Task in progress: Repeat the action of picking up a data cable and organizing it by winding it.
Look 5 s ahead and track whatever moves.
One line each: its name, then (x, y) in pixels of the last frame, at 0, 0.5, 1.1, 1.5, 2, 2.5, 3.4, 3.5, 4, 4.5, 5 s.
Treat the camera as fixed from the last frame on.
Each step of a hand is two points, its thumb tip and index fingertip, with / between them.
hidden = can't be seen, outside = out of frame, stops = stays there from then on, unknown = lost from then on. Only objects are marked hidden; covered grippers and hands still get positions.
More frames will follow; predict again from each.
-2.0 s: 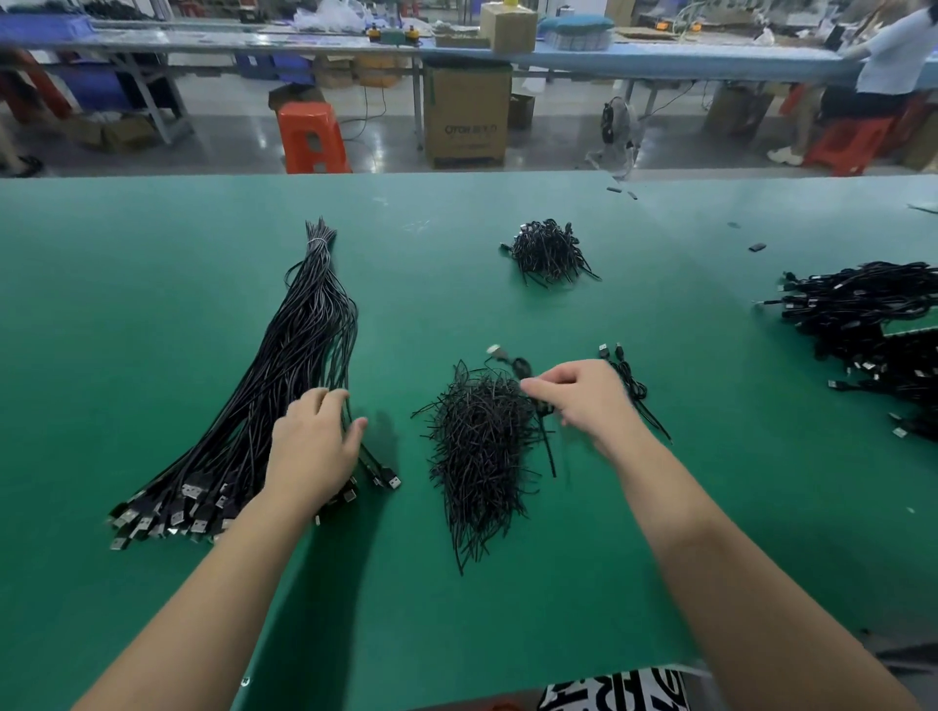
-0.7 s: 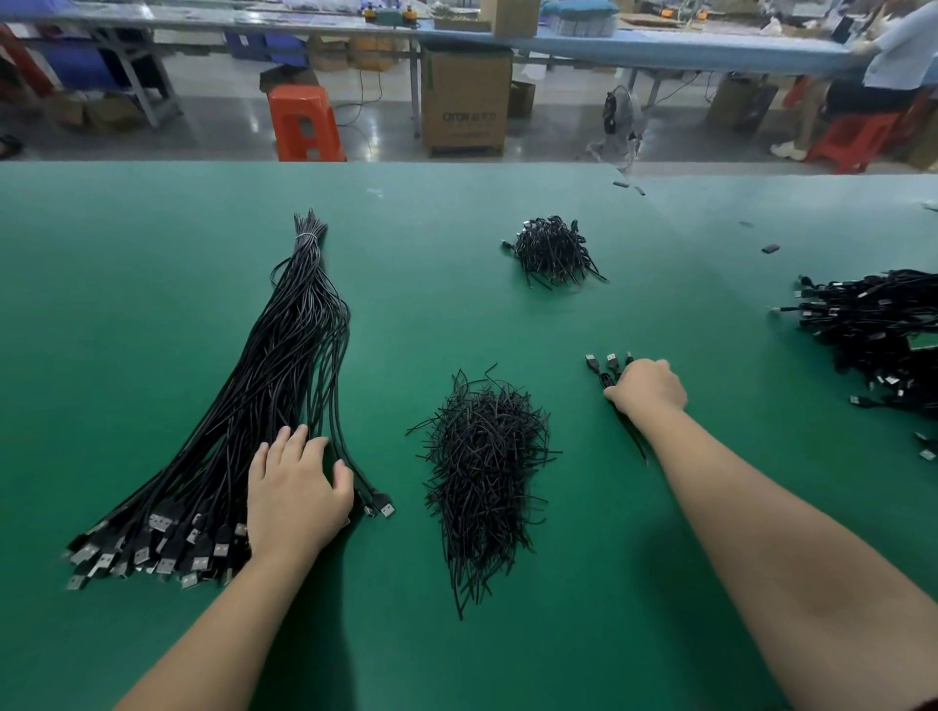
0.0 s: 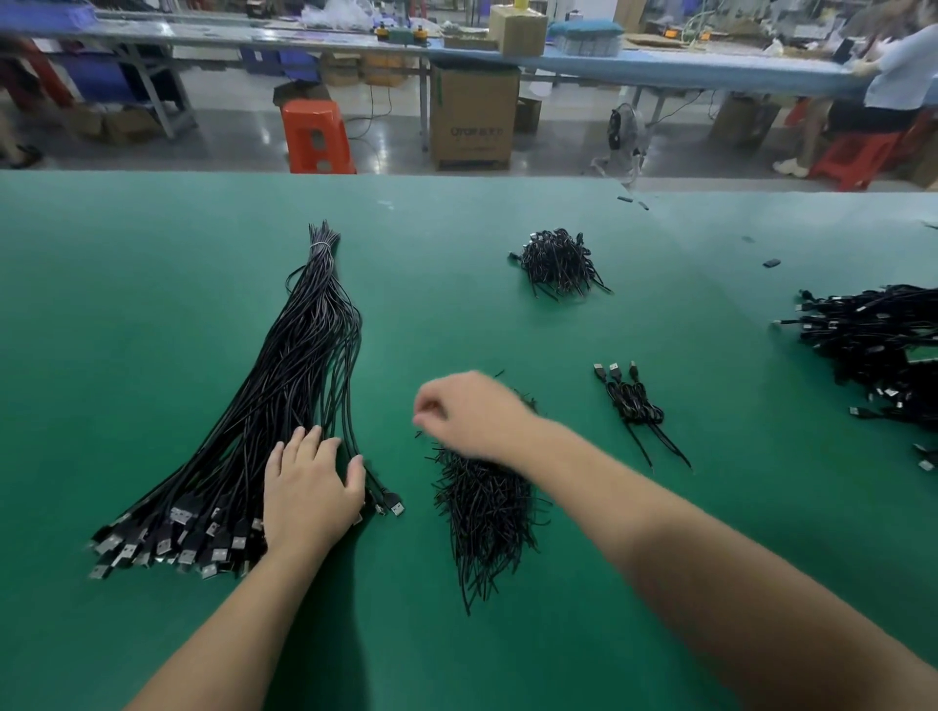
black USB data cable: (350, 384) (350, 388) (351, 388) (352, 393) (356, 437) (387, 587) (396, 570) (397, 558) (384, 435) (405, 440) (362, 435)
left hand: (353, 459)/(331, 439) (343, 475)/(336, 429) (346, 470)/(360, 419) (373, 478)/(377, 426) (449, 474)/(457, 520) (454, 473)/(476, 517) (394, 387)/(439, 366) (395, 391)/(445, 373) (302, 332)/(376, 328) (395, 492)/(413, 527) (298, 375)/(365, 374)
right hand: (416, 413)/(415, 416) (382, 495)/(390, 484) (399, 508)/(376, 512) (410, 495)/(395, 506) (467, 425)/(453, 430) (453, 401)/(438, 412) (408, 433)/(390, 472) (409, 434)/(388, 456) (396, 445)/(409, 489) (422, 424)/(434, 463) (373, 445)/(390, 488)

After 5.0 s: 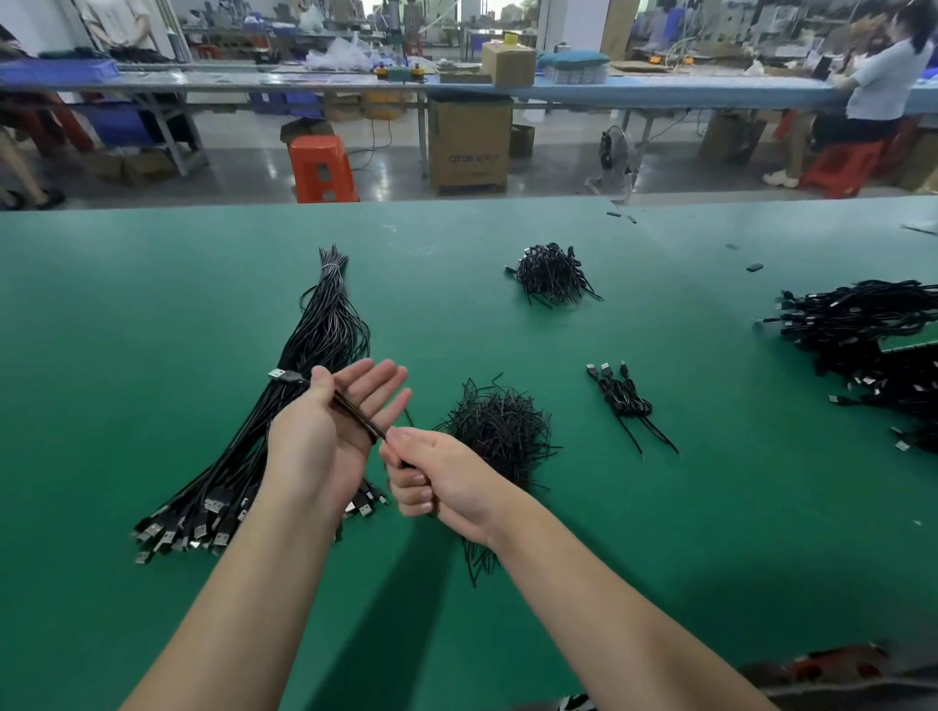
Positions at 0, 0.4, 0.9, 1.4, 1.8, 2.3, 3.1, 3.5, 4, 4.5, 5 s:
black USB data cable: (374, 428) (369, 419) (408, 442) (372, 409) (379, 419) (404, 407) (387, 399) (402, 407) (407, 408) (397, 412) (461, 390)
left hand: (319, 369)/(375, 367) (298, 338)/(344, 333) (406, 437)/(405, 485) (330, 350)/(373, 356) (379, 355)/(406, 393) (404, 391)/(425, 411) (372, 341)/(405, 354) (407, 353)/(436, 378) (415, 382)/(381, 420) (411, 388)/(400, 408) (431, 376)/(435, 376)
right hand: (384, 426)/(399, 460) (401, 424)/(407, 454) (409, 422)/(416, 449) (397, 422)/(402, 454) (414, 405)/(422, 434) (424, 394)/(424, 423) (413, 418)/(413, 450) (391, 438)/(403, 417) (420, 427)/(415, 403) (404, 425)/(388, 430) (459, 393)/(453, 417)

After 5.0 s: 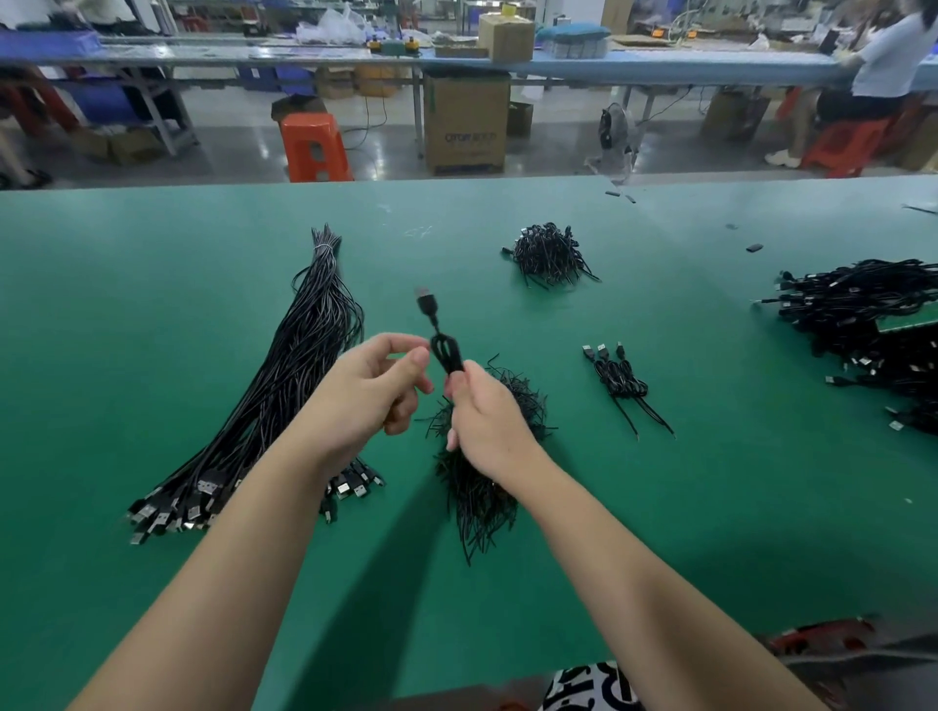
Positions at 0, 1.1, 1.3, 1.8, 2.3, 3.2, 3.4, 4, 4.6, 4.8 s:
black USB data cable: (454, 369) (483, 374) (481, 375) (468, 384) (451, 395) (444, 399) (444, 415) (427, 415) stops
black twist tie: hidden (438, 482) (426, 485) (401, 440) (403, 404) (436, 408) (441, 411) (430, 413) hidden hidden
left hand: (424, 355)/(428, 356) (430, 487)/(433, 496) (416, 489)/(418, 494) (365, 442)/(372, 446) (384, 405)/(385, 411) (416, 406)/(412, 418) (413, 404)/(430, 414) (420, 398)/(428, 408) (429, 388)/(431, 424) (427, 398)/(425, 409)
right hand: (452, 373)/(447, 397) (485, 374)/(475, 404) (487, 374)/(480, 403) (472, 382)/(467, 413) (449, 398)/(448, 428) (442, 397)/(447, 425) (436, 409)/(431, 434) (424, 422)/(445, 448) (428, 420)/(437, 427) (431, 418)/(436, 420)

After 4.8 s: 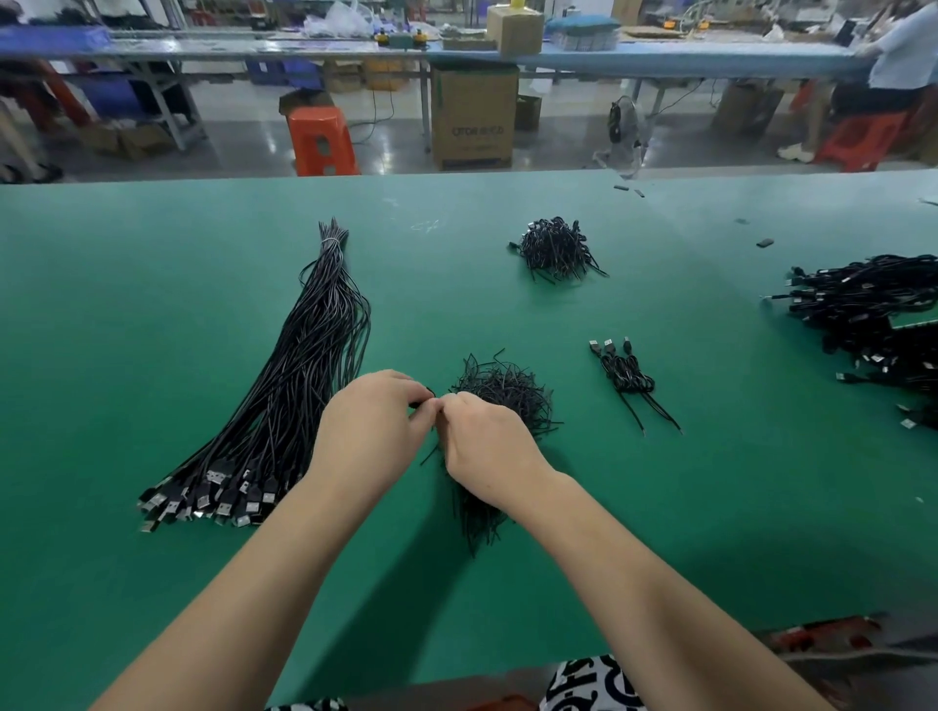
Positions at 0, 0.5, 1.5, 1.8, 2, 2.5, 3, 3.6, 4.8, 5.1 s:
black twist tie: hidden hidden (442, 399) (441, 406) (438, 407) (434, 390) (419, 391) hidden (427, 397) (437, 402)
left hand: (433, 391)/(431, 401) (405, 407)/(414, 403) (427, 394)/(426, 396) (423, 403)/(423, 406) (425, 404)/(420, 406) (417, 389)/(419, 394) (407, 391)/(411, 393) (401, 398)/(416, 402) (418, 401)/(423, 402) (425, 398)/(429, 404)
right hand: (437, 410)/(442, 413) (439, 422)/(438, 420) (440, 393)/(426, 401) (436, 400)/(424, 408) (433, 401)/(422, 410) (440, 379)/(437, 397) (437, 408)/(420, 386) (433, 383)/(425, 419) (444, 402)/(426, 392) (439, 383)/(438, 416)

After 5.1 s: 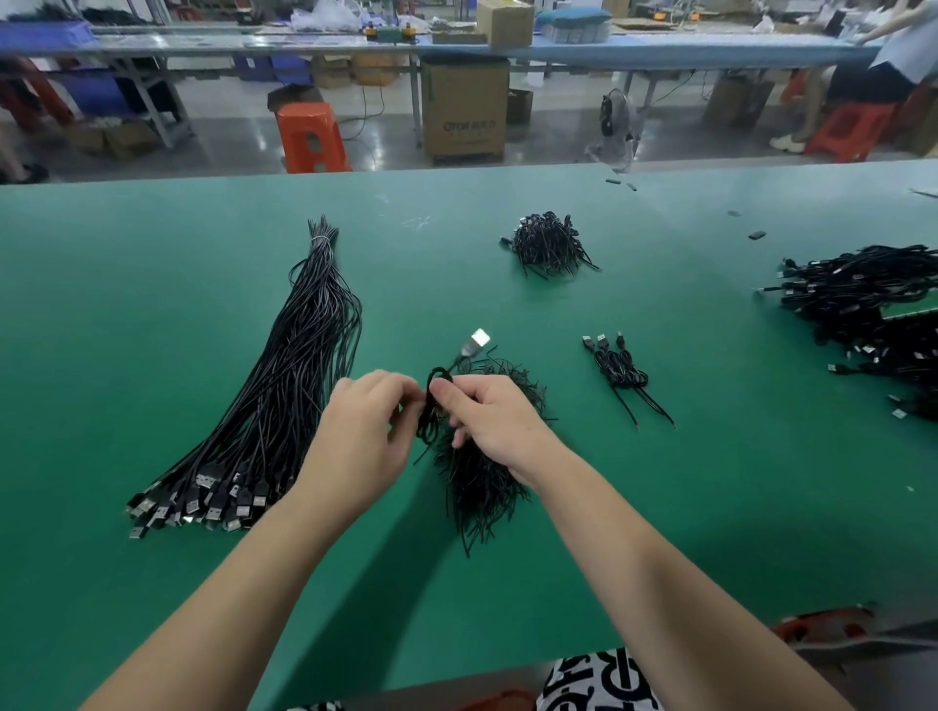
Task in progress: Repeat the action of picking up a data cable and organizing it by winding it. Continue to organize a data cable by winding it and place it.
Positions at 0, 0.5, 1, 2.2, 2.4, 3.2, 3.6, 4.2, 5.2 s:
black USB data cable: (435, 405) (443, 418) (464, 399) (589, 355) (593, 369) stops
black USB data cable: hidden hidden hidden hidden hidden (349, 364) (346, 368) (351, 326) (420, 467)
left hand: (415, 398)/(419, 404) (426, 408)/(423, 408) (407, 395)/(391, 390) (381, 431)/(369, 420) (381, 431)/(370, 416) (340, 406)/(363, 401) (341, 418)/(359, 394) (341, 424)/(331, 367) (381, 343)/(416, 333)
right hand: (429, 383)/(429, 415) (435, 414)/(448, 434) (460, 404)/(475, 422) (597, 365)/(605, 362) (572, 344)/(589, 352) (371, 467)/(385, 454) (378, 473)/(370, 464) (460, 351)/(453, 350) (411, 381)/(371, 404)

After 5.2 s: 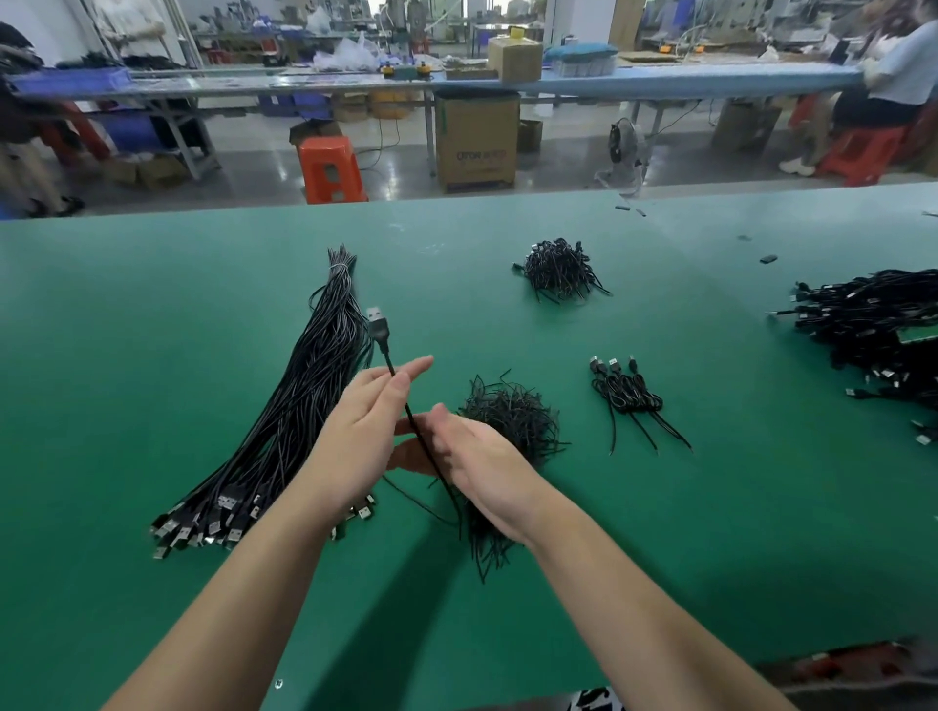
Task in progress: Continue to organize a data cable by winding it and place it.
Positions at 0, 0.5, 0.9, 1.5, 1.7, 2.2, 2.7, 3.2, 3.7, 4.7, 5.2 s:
black USB data cable: (437, 491) (420, 508) (382, 443) (402, 430) (379, 430) (397, 449) (402, 440) (377, 407) (389, 442) (375, 405) (413, 433)
left hand: (401, 370)/(434, 360) (383, 380)/(440, 388) (343, 325)/(401, 334) (380, 402)/(408, 409) (326, 371)/(382, 368) (381, 422)/(412, 466) (396, 426)/(408, 443) (332, 351)/(383, 341) (413, 420)/(433, 464) (366, 345)/(397, 351) (430, 384)/(460, 413)
right hand: (429, 407)/(390, 428) (408, 435)/(397, 455) (404, 438)/(428, 473) (418, 413)/(422, 449) (391, 438)/(397, 471) (436, 415)/(443, 441) (408, 425)/(409, 456) (408, 416)/(412, 449) (441, 386)/(444, 419) (413, 446)/(404, 471) (400, 469)/(411, 446)

